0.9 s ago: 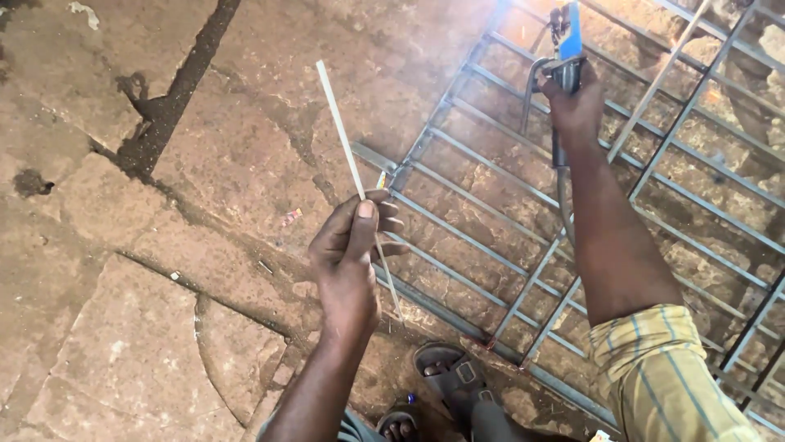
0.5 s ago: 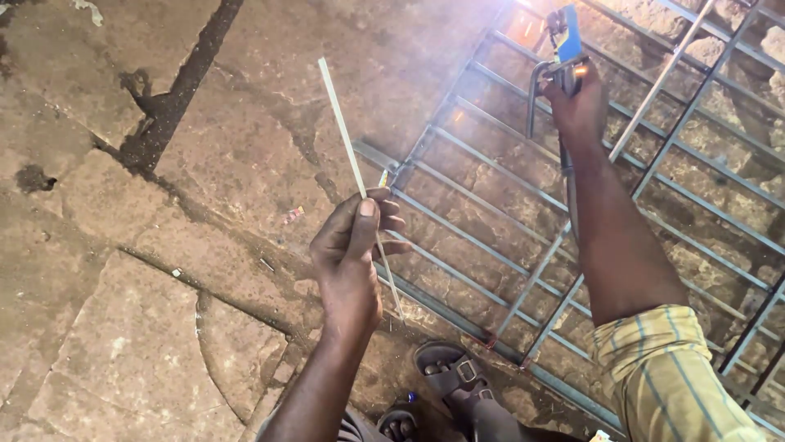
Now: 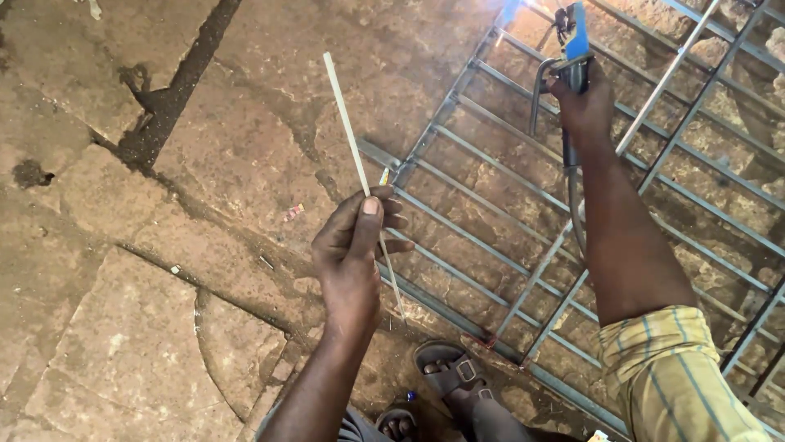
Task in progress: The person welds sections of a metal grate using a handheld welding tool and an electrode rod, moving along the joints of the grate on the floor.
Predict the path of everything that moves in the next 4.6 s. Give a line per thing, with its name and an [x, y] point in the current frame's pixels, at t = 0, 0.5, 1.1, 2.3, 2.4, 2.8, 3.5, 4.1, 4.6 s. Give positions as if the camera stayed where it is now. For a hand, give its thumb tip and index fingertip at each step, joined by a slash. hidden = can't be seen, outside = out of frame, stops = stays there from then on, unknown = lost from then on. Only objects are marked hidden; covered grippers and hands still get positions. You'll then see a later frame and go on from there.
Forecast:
right hand: [552, 86]/[569, 68] [552, 84]/[574, 62] [553, 91]/[574, 61] [560, 96]/[590, 53] [562, 98]/[587, 51] [559, 98]/[582, 55] [561, 93]/[586, 51] [562, 93]/[587, 51] [567, 96]/[601, 49]

